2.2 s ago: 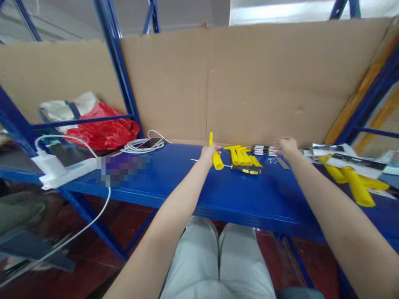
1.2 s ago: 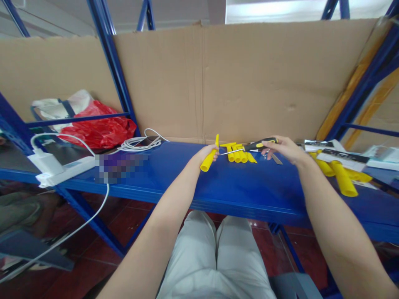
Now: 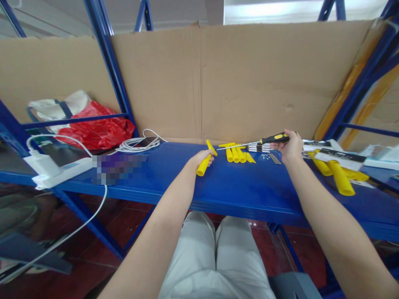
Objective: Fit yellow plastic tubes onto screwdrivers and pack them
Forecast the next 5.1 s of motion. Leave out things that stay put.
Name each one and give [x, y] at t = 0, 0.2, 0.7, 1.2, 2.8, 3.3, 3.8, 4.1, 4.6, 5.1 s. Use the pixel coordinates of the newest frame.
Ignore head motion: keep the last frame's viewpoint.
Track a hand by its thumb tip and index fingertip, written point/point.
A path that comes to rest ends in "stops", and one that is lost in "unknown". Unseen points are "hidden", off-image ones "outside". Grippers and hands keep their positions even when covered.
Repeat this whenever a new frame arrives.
right hand: [282, 129]/[286, 132] [281, 129]/[285, 133] [283, 130]/[286, 133] [283, 131]/[288, 133] [278, 134]/[279, 139] [281, 131]/[277, 137] [274, 136]/[277, 141] [277, 137]/[281, 137] [280, 131]/[277, 135] [276, 133]/[278, 142]

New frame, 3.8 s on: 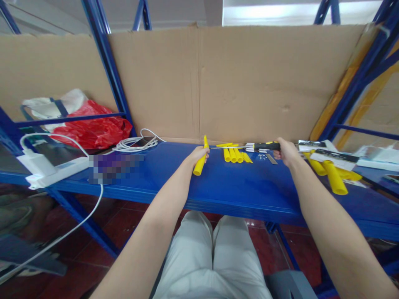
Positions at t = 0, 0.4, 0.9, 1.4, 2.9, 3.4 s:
right hand: [270, 137]/[274, 141] [274, 137]/[277, 137] [277, 132]/[274, 136] [273, 134]/[275, 142] [274, 136]/[276, 143] [273, 138]/[274, 143]

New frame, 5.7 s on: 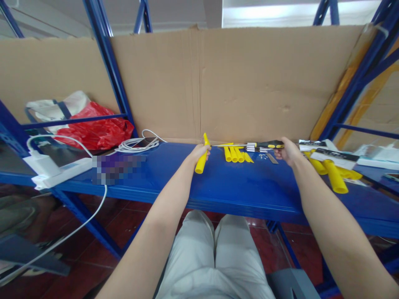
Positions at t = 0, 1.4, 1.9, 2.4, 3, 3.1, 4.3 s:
right hand: [274, 138]/[276, 142] [281, 132]/[279, 139] [277, 134]/[279, 141] [278, 134]/[277, 141] [273, 133]/[280, 139] [274, 136]/[279, 137] [277, 137]/[280, 136]

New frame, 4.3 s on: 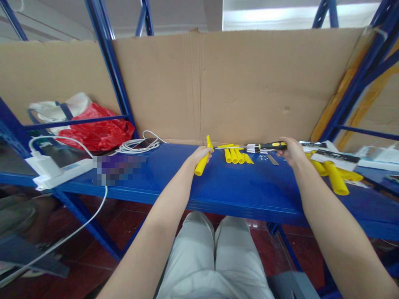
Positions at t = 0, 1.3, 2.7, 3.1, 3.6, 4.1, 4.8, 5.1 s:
yellow T-shaped plastic handle: [204, 160] [204, 160] [205, 160] [205, 160] [208, 163] [219, 168] stops
black and yellow screwdriver: [264, 146] [265, 145] [258, 148] [251, 155] [232, 163] stops
left hand: [211, 153]/[212, 152] [213, 152]/[213, 152] [213, 152]/[215, 150] [214, 152]/[213, 150] [216, 154]/[217, 153] [229, 161]/[231, 159] [234, 162]/[235, 160] [235, 162]/[235, 160]
right hand: [277, 138]/[281, 138] [278, 137]/[283, 139] [274, 138]/[280, 138] [256, 150]/[259, 147] [241, 168]/[241, 164] [239, 156]/[236, 154] [239, 155]/[240, 156] [241, 157]/[240, 158]

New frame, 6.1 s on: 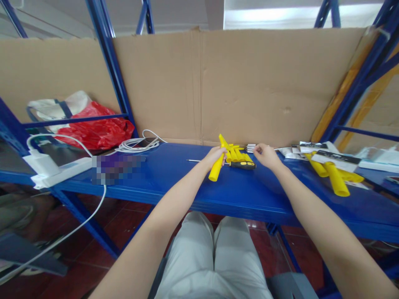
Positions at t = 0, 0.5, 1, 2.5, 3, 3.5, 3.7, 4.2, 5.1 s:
yellow T-shaped plastic handle: [218, 164] [218, 163] [218, 163] [252, 161] [266, 163] [239, 153] [217, 149] [209, 156] [209, 158]
left hand: [226, 153]/[227, 151] [226, 152]/[227, 150] [226, 153]/[227, 150] [263, 153]/[265, 153] [269, 154]/[272, 152] [247, 146]/[247, 142] [222, 140]/[222, 133] [211, 148]/[207, 141] [212, 150]/[209, 144]
right hand: [254, 151]/[252, 152] [271, 161]/[268, 163] [269, 161]/[267, 158] [277, 158]/[273, 159] [275, 158]/[271, 159] [270, 159]/[263, 159] [265, 160]/[259, 161] [264, 162]/[258, 161] [267, 163]/[259, 163]

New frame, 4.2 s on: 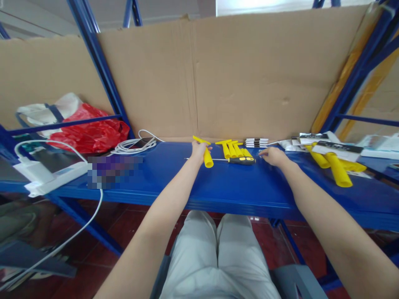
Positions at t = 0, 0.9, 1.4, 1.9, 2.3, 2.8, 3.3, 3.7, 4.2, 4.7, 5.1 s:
black and yellow screwdriver: [233, 160] [233, 160] [233, 160] [233, 160] [233, 161] [249, 142] [257, 143] [255, 142] [261, 139] [268, 136] [263, 139]
right hand: [264, 156]/[257, 155] [266, 158]/[258, 157] [263, 156]/[256, 154] [256, 151]/[255, 154] [244, 165]/[251, 162] [260, 131]/[262, 135] [270, 124]/[279, 135] [267, 127]/[271, 136] unknown

